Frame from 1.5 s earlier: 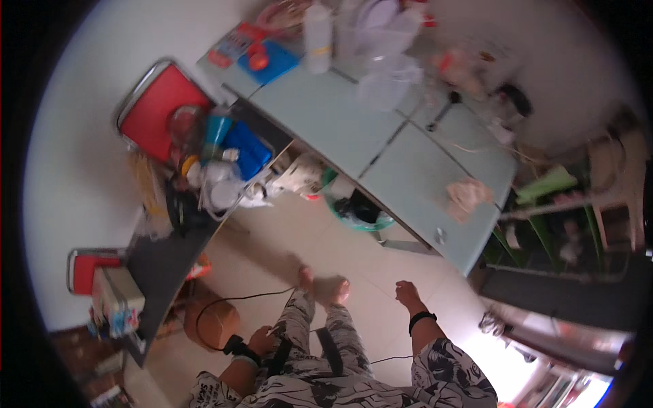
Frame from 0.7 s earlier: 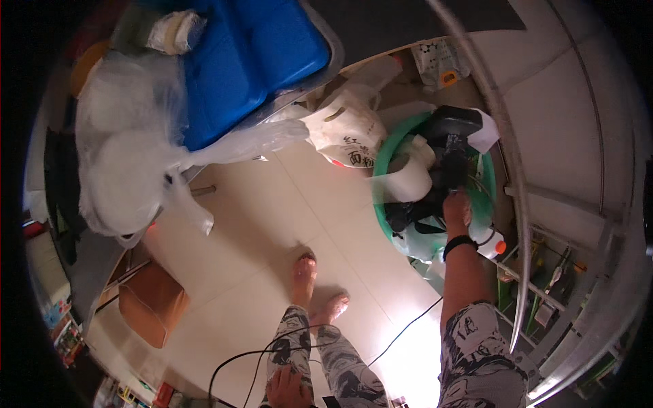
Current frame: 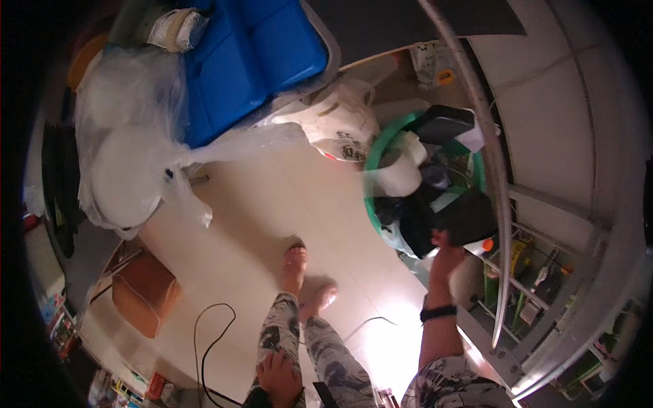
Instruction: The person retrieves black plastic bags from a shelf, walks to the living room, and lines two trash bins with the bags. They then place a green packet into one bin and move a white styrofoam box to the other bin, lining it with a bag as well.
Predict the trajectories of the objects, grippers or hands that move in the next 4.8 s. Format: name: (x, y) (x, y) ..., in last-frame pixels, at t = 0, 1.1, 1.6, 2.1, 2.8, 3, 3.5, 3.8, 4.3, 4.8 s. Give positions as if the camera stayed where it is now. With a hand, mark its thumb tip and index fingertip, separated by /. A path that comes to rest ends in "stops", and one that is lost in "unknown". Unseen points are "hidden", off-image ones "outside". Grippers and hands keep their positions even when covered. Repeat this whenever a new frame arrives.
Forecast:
black plastic trash bag: hidden (421, 257) (331, 352) (364, 276) (341, 318) (339, 343) (136, 357) (271, 389) outside outside
black plastic trash bag: (464, 219) (325, 381) (277, 350) (242, 321) (284, 336) (294, 349) (132, 325) (313, 398) hidden hidden
roll of black trash bags: hidden (431, 196) (409, 214) (431, 209) (426, 224) (413, 224) (431, 221) (416, 238) (416, 238) hidden
left hand: (293, 371)/(290, 361) (267, 364)/(270, 375) (311, 389)/(310, 377) (252, 364)/(257, 367) (276, 369)/(279, 369) (298, 379)/(298, 375) (173, 385)/(173, 379) outside/(298, 407) outside outside
right hand: (442, 231)/(437, 234) (428, 280)/(413, 272) (387, 285)/(380, 290) (317, 340)/(309, 335) (393, 250)/(387, 241) (357, 264)/(357, 262) (436, 257)/(431, 254) (336, 393)/(323, 371) outside unknown

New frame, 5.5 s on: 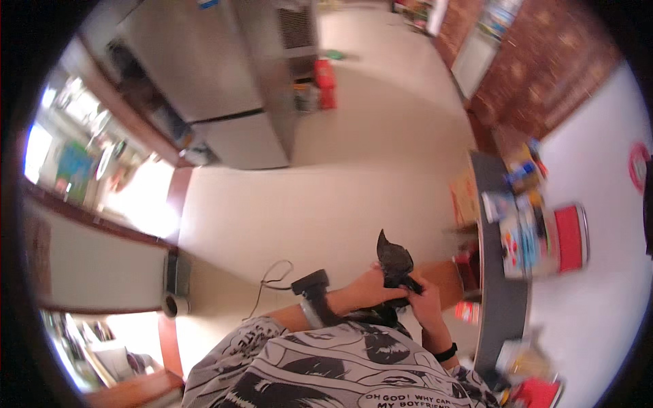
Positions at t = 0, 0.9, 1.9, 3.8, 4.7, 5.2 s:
black plastic trash bag: (400, 283) (383, 141) (398, 74) (414, 16) (449, 17) (447, 15)
black plastic trash bag: (393, 255) (348, 108) (388, 57) (401, 6) (433, 8) (449, 9)
left hand: (403, 290)/(397, 282) (370, 124)/(371, 126) (392, 61)/(390, 63) (404, 8)/(407, 11) (433, 10)/(434, 12) (447, 10)/(446, 11)
right hand: (404, 284)/(405, 286) (378, 141)/(375, 136) (405, 66)/(399, 62) (422, 20)/(423, 24) (454, 19)/(456, 19) (454, 17)/(454, 17)

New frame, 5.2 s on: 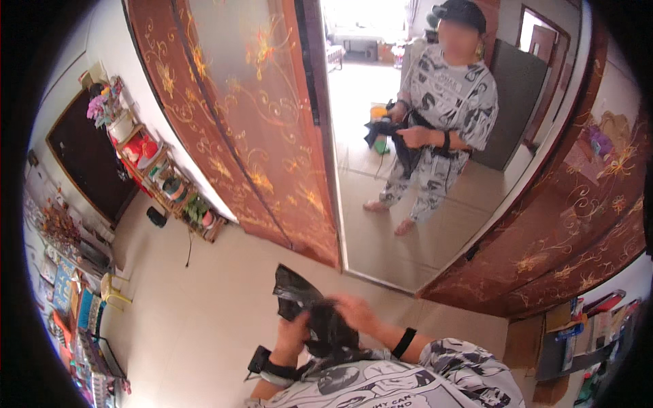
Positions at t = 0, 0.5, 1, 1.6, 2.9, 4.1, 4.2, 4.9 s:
black plastic trash bag: (332, 331) (325, 312) (334, 285) (211, 287) (142, 302) (110, 326) (105, 323) (95, 310)
black plastic trash bag: (294, 291) (281, 284) (281, 318) (187, 301) (137, 317) hidden hidden (96, 327)
left hand: (306, 312)/(307, 311) (298, 306)/(299, 301) (286, 333)/(287, 333) (189, 296)/(195, 294) (138, 309)/(144, 306) (108, 319)/(111, 318) (105, 319)/(108, 319) (96, 323)/(97, 321)
right hand: (338, 306)/(331, 297) (333, 293)/(332, 274) (364, 240)/(353, 239) (239, 313)/(227, 290) (147, 296)/(149, 291) (112, 318)/(116, 320) (109, 318)/(112, 320) (98, 300)/(99, 301)

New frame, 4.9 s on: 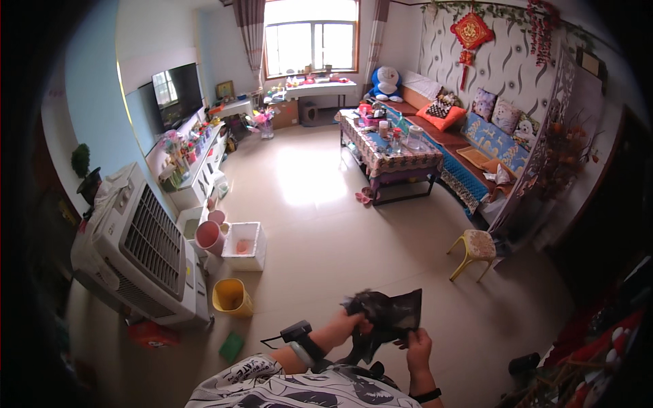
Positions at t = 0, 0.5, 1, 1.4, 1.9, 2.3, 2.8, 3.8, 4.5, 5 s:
black plastic trash bag: (393, 314) (401, 302) (373, 348) (400, 313) (397, 303) (373, 332) (346, 314) (303, 268) (257, 238) (233, 280)
black plastic trash bag: (357, 306) (347, 281) (378, 305) (335, 267) (322, 302) (299, 293) (286, 281) (266, 258) (239, 251) (205, 330)
left hand: (363, 312)/(367, 314) (370, 306)/(371, 305) (384, 330)/(382, 330) (329, 302)/(330, 294) (316, 276)/(320, 275) (317, 301)/(318, 302) (313, 259)/(311, 248) (283, 259)/(285, 265) (249, 244)/(251, 241) (215, 320)/(215, 319)
right hand: (409, 332)/(406, 334) (392, 334)/(420, 308) (387, 336)/(388, 326) (462, 320)/(455, 321) (476, 310)/(468, 302) (435, 325)/(432, 326) (397, 310)/(393, 309) (321, 243)/(314, 243) (264, 248)/(261, 250) (244, 269)/(245, 270)

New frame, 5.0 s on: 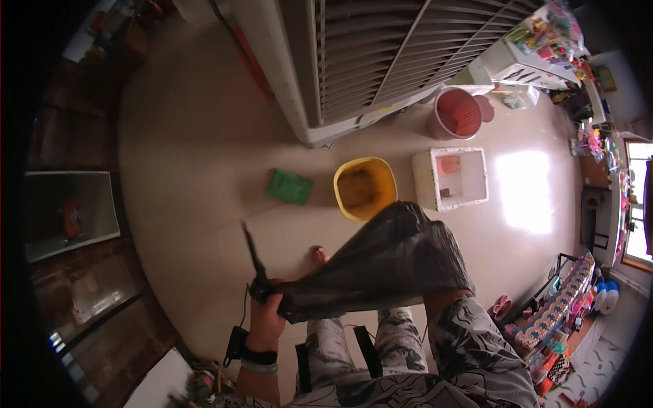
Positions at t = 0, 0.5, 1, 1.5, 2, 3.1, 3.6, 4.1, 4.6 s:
black plastic trash bag: (386, 263) (344, 194) (351, 190) (349, 192) (358, 192) (364, 197) (365, 191) (361, 178) (361, 178)
black plastic trash bag: (257, 270) (280, 193) (293, 182) (302, 170) (302, 194) hidden (290, 207) (307, 185) (313, 182)
white styrofoam box: (451, 178) (451, 178) (451, 178) (451, 178) (451, 178) (451, 178) (451, 178) (449, 177) (488, 166)
left hand: (284, 292)/(289, 286) (301, 201)/(301, 199) (307, 186)/(307, 187) (319, 184)/(315, 173) (313, 197)/(312, 195) (339, 244)/(339, 230) (308, 204)/(308, 198) (324, 197)/(320, 195) (335, 196)/(330, 197)
right hand: (414, 246)/(412, 241) (363, 184)/(363, 182) (369, 206)/(368, 204) (371, 170)/(365, 160) (385, 161)/(387, 160) (409, 209)/(407, 209) (401, 194)/(398, 191) (414, 187)/(416, 182) (462, 150)/(463, 153)

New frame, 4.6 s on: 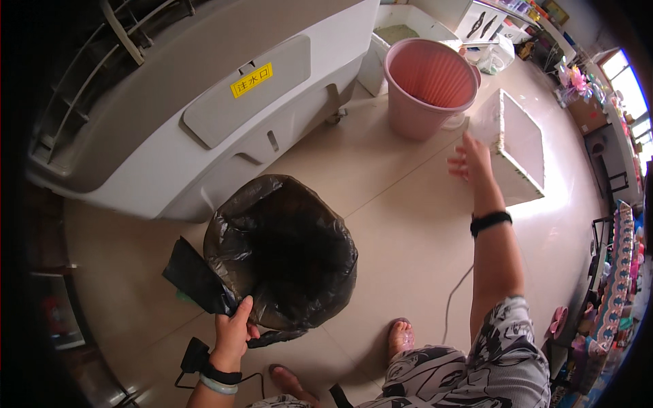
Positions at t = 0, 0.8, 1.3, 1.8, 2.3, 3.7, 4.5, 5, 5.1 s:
black plastic trash bag: (202, 280) (212, 266) (166, 322) (193, 348) (190, 355) (236, 351) (204, 339) (240, 356) (243, 353)
pink ribbed trash bin: (428, 87) (442, 183) (423, 211) stops
left hand: (248, 298)/(245, 298) (235, 307)/(233, 308) (164, 329)/(143, 289) (124, 336)/(124, 319) (118, 354)/(122, 351) (241, 350)/(243, 356) (178, 346)/(176, 333) (234, 357)/(213, 333) (229, 345)/(214, 331)
right hand: (462, 135)/(463, 141) (494, 204)/(491, 205) (260, 358)/(254, 344) (283, 335)/(284, 333) (281, 334)/(282, 332) (237, 356)/(244, 343) (232, 308)/(231, 308) (235, 350)/(229, 341) (235, 350)/(234, 345)

